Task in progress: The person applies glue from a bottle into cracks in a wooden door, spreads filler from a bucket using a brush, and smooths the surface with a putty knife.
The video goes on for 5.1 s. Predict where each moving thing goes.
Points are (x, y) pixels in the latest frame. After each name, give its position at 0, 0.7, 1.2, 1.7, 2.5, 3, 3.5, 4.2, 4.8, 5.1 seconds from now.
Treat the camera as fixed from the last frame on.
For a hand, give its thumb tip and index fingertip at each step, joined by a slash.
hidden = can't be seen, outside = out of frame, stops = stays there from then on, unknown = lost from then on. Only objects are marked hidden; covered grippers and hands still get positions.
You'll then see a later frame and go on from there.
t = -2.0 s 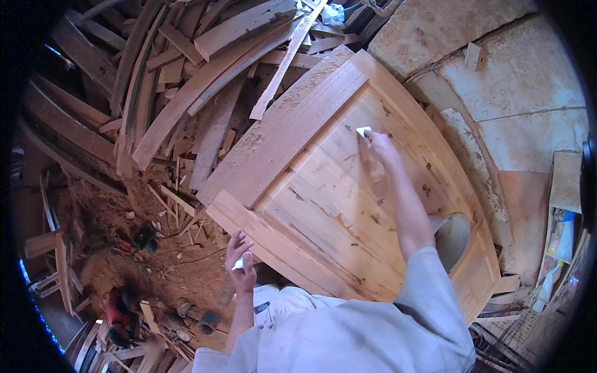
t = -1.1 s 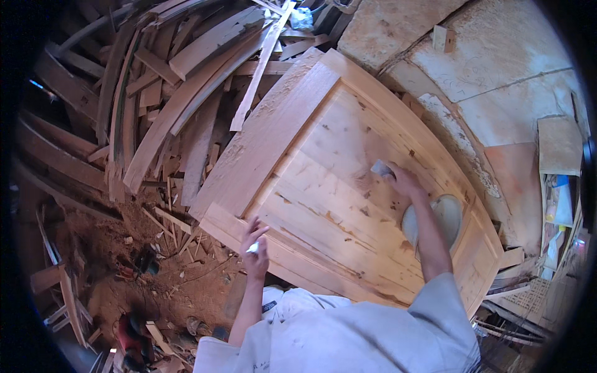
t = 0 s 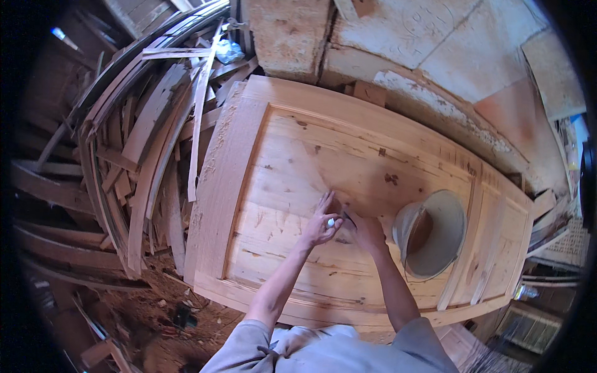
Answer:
metal putty knife: (347, 218) (333, 207) (431, 238) (446, 243) (474, 296) (489, 293) (451, 305) (422, 260) (410, 248) (411, 251)
small white glue bottle: (330, 223) (265, 273) (260, 339) (270, 355) outside outside (384, 360) (400, 272) (408, 264) (382, 290)
pale plastic bucket of filler: (430, 234) (430, 234) (436, 239) (428, 227) (490, 276) (500, 282) (497, 287) stops
left hand: (342, 222)/(340, 219) (279, 267)/(286, 263) (264, 334)/(271, 327) (272, 351)/(279, 344) outside/(308, 365) outside/(345, 372) (392, 353)/(391, 346) (409, 269)/(407, 264) (415, 265)/(413, 263) (390, 283)/(393, 281)
right hand: (348, 221)/(347, 206) (336, 210)/(340, 191) (433, 246)/(440, 231) (440, 243)/(459, 236) (480, 288)/(477, 288) (495, 288)/(491, 290) (444, 314)/(450, 304) (428, 261)/(428, 260) (414, 250)/(413, 247) (421, 253)/(420, 252)

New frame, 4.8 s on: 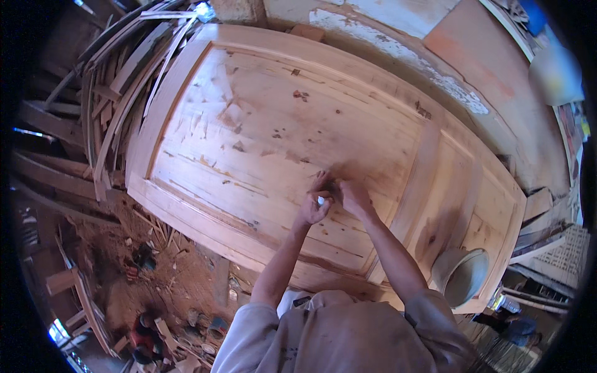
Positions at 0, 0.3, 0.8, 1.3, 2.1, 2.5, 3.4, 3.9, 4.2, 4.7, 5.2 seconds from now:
metal putty knife: (336, 189) (329, 186) (440, 256) (462, 298) (411, 252) (416, 236) (464, 294) (403, 277) (421, 247) (421, 240) (414, 254)
small white glue bottle: (322, 200) (277, 217) (281, 261) (320, 263) (409, 228) (403, 230) (352, 244) (409, 235) (403, 228) (418, 235) (389, 258)
left hand: (329, 202)/(331, 202) (288, 211)/(295, 212) (293, 255)/(297, 257) (336, 259)/(335, 258) (413, 234)/(409, 236) (413, 233)/(410, 239) (367, 243)/(363, 243) (415, 238)/(421, 231) (409, 228)/(414, 217) (419, 236)/(429, 227) (399, 255)/(405, 239)
right hand: (340, 191)/(340, 189) (341, 191)/(344, 193) (443, 265)/(438, 261) (453, 309)/(463, 302) (405, 265)/(420, 258) (411, 250)/(422, 241) (459, 302)/(467, 291) (397, 291)/(406, 281) (413, 263)/(427, 254) (416, 250)/(431, 238) (409, 267)/(422, 255)

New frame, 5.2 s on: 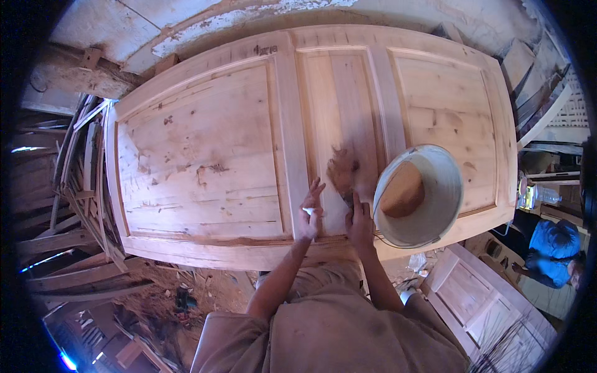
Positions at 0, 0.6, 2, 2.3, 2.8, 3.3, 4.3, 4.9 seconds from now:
metal putty knife: (347, 194) (330, 179) (334, 181) (421, 202) (429, 223) (448, 177) (297, 62) (294, 56)
small white glue bottle: (309, 212) (323, 170) (253, 225) (242, 280) (257, 305) (241, 291) (220, 265) (269, 41)
left hand: (320, 203)/(321, 183) (331, 173)/(343, 155) (255, 223)/(255, 214) (243, 273)/(240, 257) (259, 300)/(254, 285) (241, 285)/(236, 270) (214, 260)/(216, 246) (270, 41)/(277, 31)
right hand: (350, 211)/(357, 191) (327, 195)/(340, 177) (332, 205)/(348, 181) (410, 223)/(424, 202) (439, 245)/(436, 226) (443, 196)/(451, 177) (298, 69)/(299, 59) (293, 66)/(296, 54)

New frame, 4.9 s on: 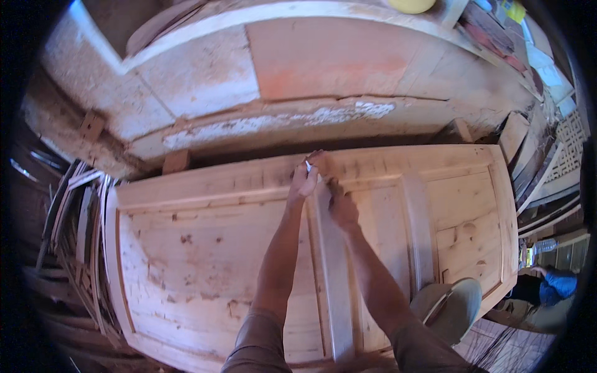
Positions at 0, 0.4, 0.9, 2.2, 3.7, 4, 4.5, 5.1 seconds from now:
metal putty knife: (332, 185) (340, 189) (338, 176) (455, 322) (465, 269) (482, 275) (495, 258) (465, 225)
small white glue bottle: (309, 167) (336, 172) (298, 209) outside outside outside outside outside
left hand: (310, 167)/(317, 155) (339, 170)/(339, 169) (291, 199)/(305, 182) outside outside outside outside outside
right hand: (333, 198)/(333, 182) (337, 200)/(339, 180) (340, 195)/(342, 178) (458, 337)/(462, 327) (474, 273)/(473, 264) (489, 280)/(488, 271) (501, 266)/(504, 255) (475, 229)/(472, 222)

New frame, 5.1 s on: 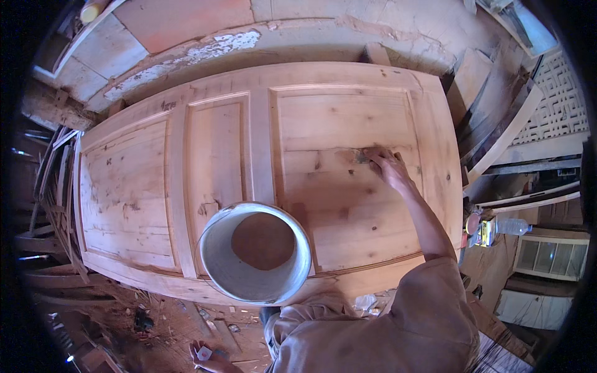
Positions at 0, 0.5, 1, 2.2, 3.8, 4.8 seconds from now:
metal putty knife: (358, 156) (328, 162) (282, 241) (434, 212) (293, 221) (436, 169)
small white glue bottle: (204, 354) (194, 350) hidden hidden outside outside
right hand: (375, 165)/(368, 153) (347, 172)/(340, 158) (315, 237)/(289, 229) (435, 227)/(437, 215) (324, 227)/(306, 213) (442, 185)/(438, 172)

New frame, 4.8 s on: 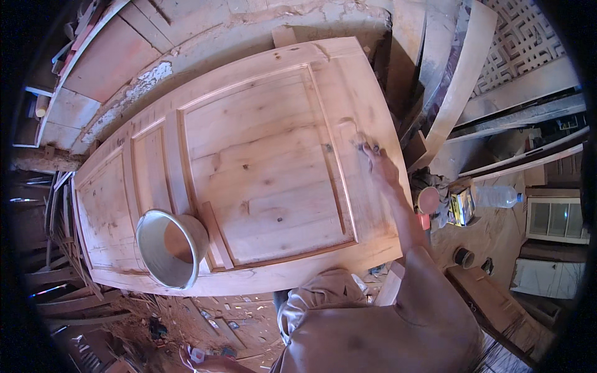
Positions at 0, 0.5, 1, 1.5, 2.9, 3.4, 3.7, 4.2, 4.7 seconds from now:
metal putty knife: (361, 143) (355, 122) (358, 125) (342, 129) (345, 105) (323, 69) (328, 66) (325, 66) (292, 71)
small white glue bottle: (197, 355) (312, 169) (346, 133) (288, 220) (270, 139) (298, 46) (312, 52) (293, 60) (270, 259)
left hand: (200, 340)/(193, 333) (320, 164)/(315, 142) (342, 130)/(343, 112) (297, 215)/(300, 192) (277, 123)/(283, 123) (306, 46)/(305, 40) (321, 52)/(326, 49) (303, 52)/(309, 48) (280, 252)/(286, 239)
right hand: (373, 160)/(366, 145) (379, 127)/(364, 118) (370, 134)/(358, 125) (367, 137)/(351, 128) (356, 124)/(351, 108) (331, 79)/(328, 73) (332, 76)/(330, 69) (330, 76)/(328, 64) (308, 84)/(299, 70)

